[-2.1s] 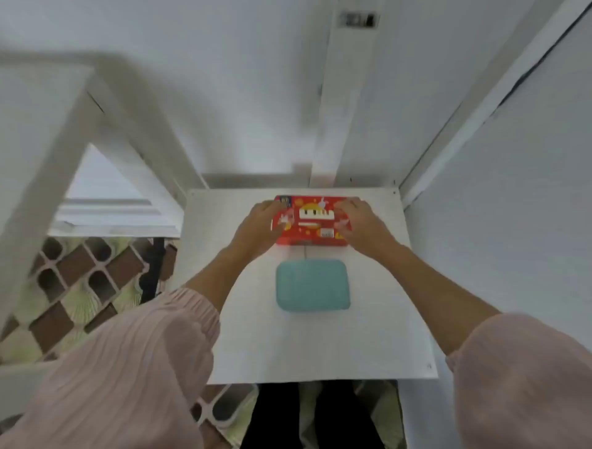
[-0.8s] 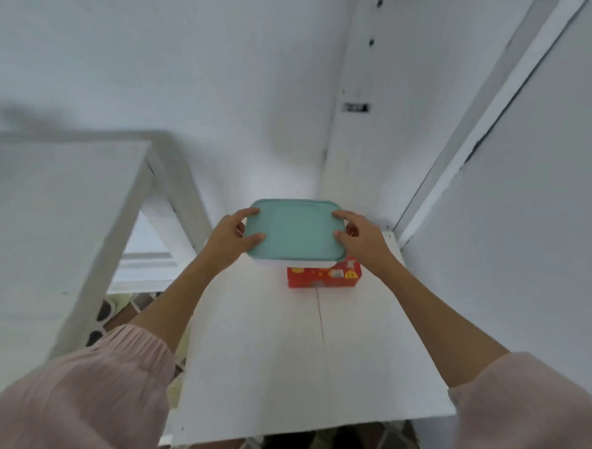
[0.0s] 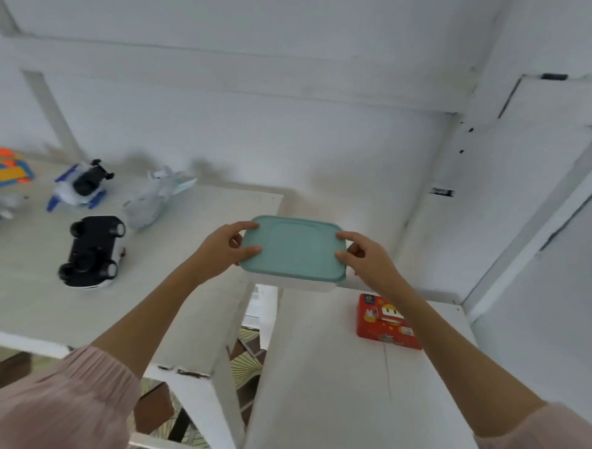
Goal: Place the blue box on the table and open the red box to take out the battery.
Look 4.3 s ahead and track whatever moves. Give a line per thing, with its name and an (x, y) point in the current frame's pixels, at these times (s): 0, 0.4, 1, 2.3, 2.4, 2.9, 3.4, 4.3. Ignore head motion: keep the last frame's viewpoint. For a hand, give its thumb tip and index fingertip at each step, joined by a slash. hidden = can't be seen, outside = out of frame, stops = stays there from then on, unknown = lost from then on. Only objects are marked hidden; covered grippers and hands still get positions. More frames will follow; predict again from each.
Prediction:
teal plastic lid: (293, 248) (196, 254) (190, 256) (184, 256) (183, 254) (169, 245) (149, 186) (170, 262)
clear plastic container: (291, 281) (188, 284) (169, 287) (143, 281) (143, 281) (203, 279) (183, 252) hidden
left hand: (258, 248)/(258, 225) (166, 253)/(170, 232) (160, 253)/(163, 229) (214, 270)/(207, 266) (214, 264)/(205, 262) (200, 246)/(192, 239) (117, 183)/(126, 173) (107, 226)/(107, 216)
right hand: (338, 251)/(335, 235) (242, 255)/(243, 241) (233, 256)/(234, 244) (235, 269)/(239, 258) (233, 268)/(239, 257) (220, 268)/(226, 257) (213, 263)/(219, 249) (206, 254)/(194, 236)

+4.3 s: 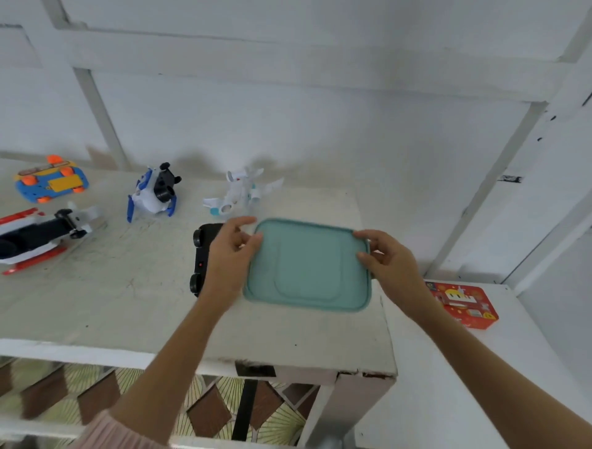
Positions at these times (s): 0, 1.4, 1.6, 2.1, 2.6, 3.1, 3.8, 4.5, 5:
teal plastic lid: (308, 265) (310, 314) (310, 314) (310, 314) (310, 314) hidden hidden hidden hidden
red tin lid: (460, 301) (460, 301) (460, 301) (460, 301) (460, 301) (460, 297) (454, 303) (472, 278) (493, 316)
left hand: (258, 232)/(259, 222) (267, 271)/(273, 246) (270, 271)/(274, 248) (381, 245)/(371, 224) (490, 284)/(474, 270) (446, 319)/(426, 298) (430, 319)/(420, 310) (461, 284)/(449, 273) (448, 302)/(453, 310)
right hand: (360, 254)/(356, 236) (352, 284)/(362, 262) (352, 283)/(361, 260) (417, 264)/(425, 244) (534, 289)/(533, 273) (475, 315)/(467, 288) (465, 320)/(443, 283) (481, 299)/(453, 264) (520, 302)/(525, 306)

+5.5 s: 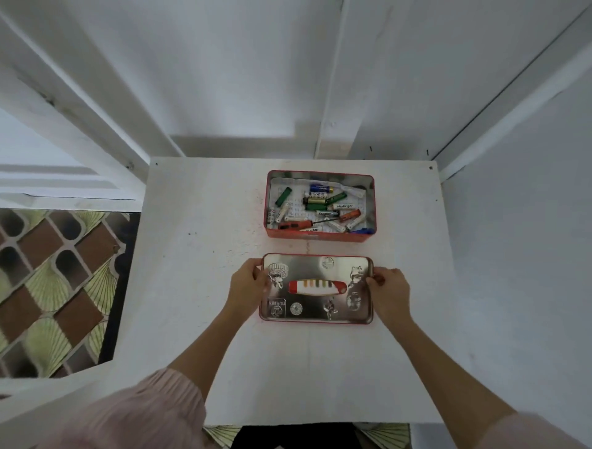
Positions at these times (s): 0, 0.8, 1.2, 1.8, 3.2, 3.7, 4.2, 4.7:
bunch of green, orange and white batteries: (316, 204) (316, 204) (320, 206) (290, 187) (302, 192) (334, 202) (267, 181) (306, 188)
bunch of blue, white and green batteries: (320, 191) (320, 191) (345, 192) (318, 204) (348, 175) (383, 186) (304, 204) (344, 180)
left hand: (262, 269)/(265, 266) (298, 206)/(303, 200) (322, 208)/(326, 198) (296, 198)/(301, 181) (306, 187)/(313, 190) (338, 203)/(332, 201) (278, 164)/(277, 169) (322, 195)/(321, 191)
right hand: (372, 279)/(369, 278) (329, 212)/(326, 207) (342, 200)/(341, 194) (313, 207)/(315, 199) (348, 169)/(345, 175) (375, 174)/(372, 166) (294, 210)/(294, 209) (333, 180)/(337, 180)

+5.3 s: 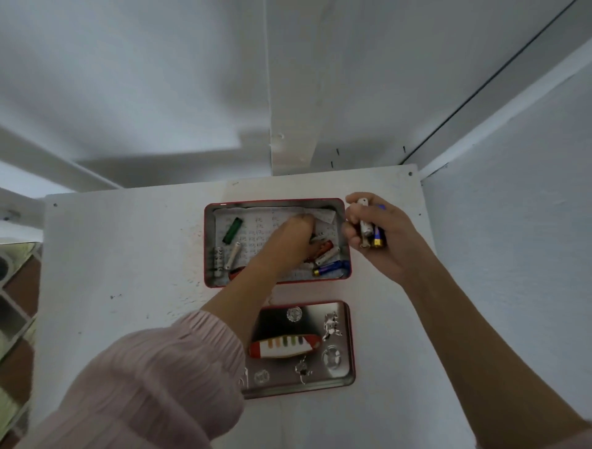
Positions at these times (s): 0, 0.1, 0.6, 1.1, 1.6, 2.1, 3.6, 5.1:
bunch of green, orange and white batteries: (313, 238) (302, 235) (172, 236) (290, 238) (316, 238) (229, 230) (256, 228) hidden
bunch of blue, white and green batteries: (371, 229) (359, 227) (239, 256) (351, 224) (377, 244) (305, 230) (326, 240) hidden
left hand: (320, 237)/(312, 231) (313, 236)/(305, 233) (186, 205)/(190, 202) (310, 244)/(306, 240) (323, 241)/(317, 231) (237, 207)/(246, 209) (275, 226)/(274, 228) unknown
right hand: (350, 209)/(345, 203) (336, 213)/(332, 205) (234, 253)/(219, 241) (335, 207)/(326, 207) (366, 227)/(349, 210) (287, 230)/(290, 226) (306, 253)/(306, 243) unknown

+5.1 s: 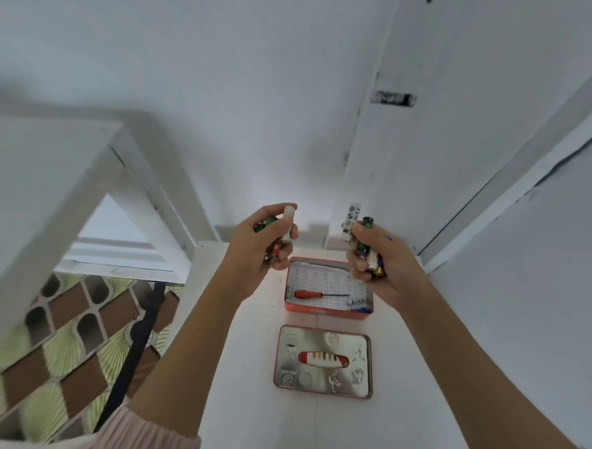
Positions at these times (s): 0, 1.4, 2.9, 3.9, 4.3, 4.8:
bunch of green, orange and white batteries: (276, 232) outside outside outside outside outside
bunch of blue, white and green batteries: (364, 241) outside outside outside outside outside
left hand: (293, 216)/(300, 210) outside outside outside outside outside
right hand: (353, 229)/(356, 239) outside outside outside outside outside

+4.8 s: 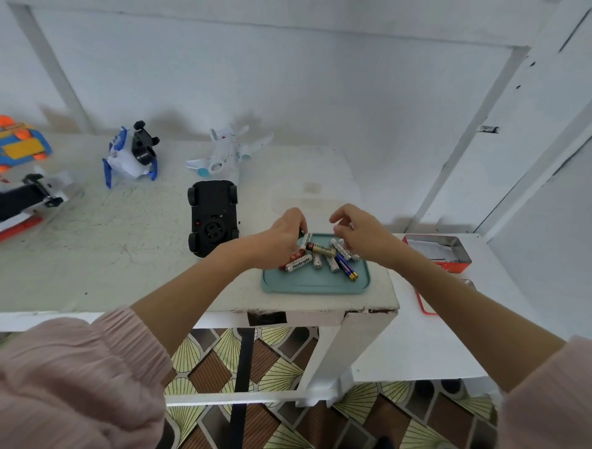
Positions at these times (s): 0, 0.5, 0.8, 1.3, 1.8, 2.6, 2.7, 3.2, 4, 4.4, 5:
blue battery: hidden hidden hidden hidden hidden (466, 258) (466, 258) (466, 258) (451, 245) (415, 235) (414, 239)
white battery: hidden hidden hidden hidden hidden (465, 251) (465, 251) (449, 263) (454, 229) (443, 233) (428, 240)
white battery: hidden hidden hidden hidden hidden hidden hidden (407, 261) (407, 261) (407, 261) (420, 243)
left hand: (293, 241)/(302, 231) (296, 232)/(292, 223) (301, 214)/(300, 215) (345, 203)/(346, 208) (486, 199)/(482, 203) (445, 237)/(446, 238) (444, 243)/(445, 244) (447, 259)/(443, 259) (450, 248)/(448, 246) (408, 244)/(413, 234) (416, 244)/(416, 238)
right hand: (334, 224)/(329, 221) (347, 243)/(336, 228) (347, 228)/(333, 220) (372, 222)/(364, 216) (518, 221)/(510, 216) (481, 241)/(476, 240) (472, 243)/(466, 244) (452, 255)/(449, 258) (452, 229)/(455, 224) (414, 263)/(406, 252) (419, 247)/(418, 241)

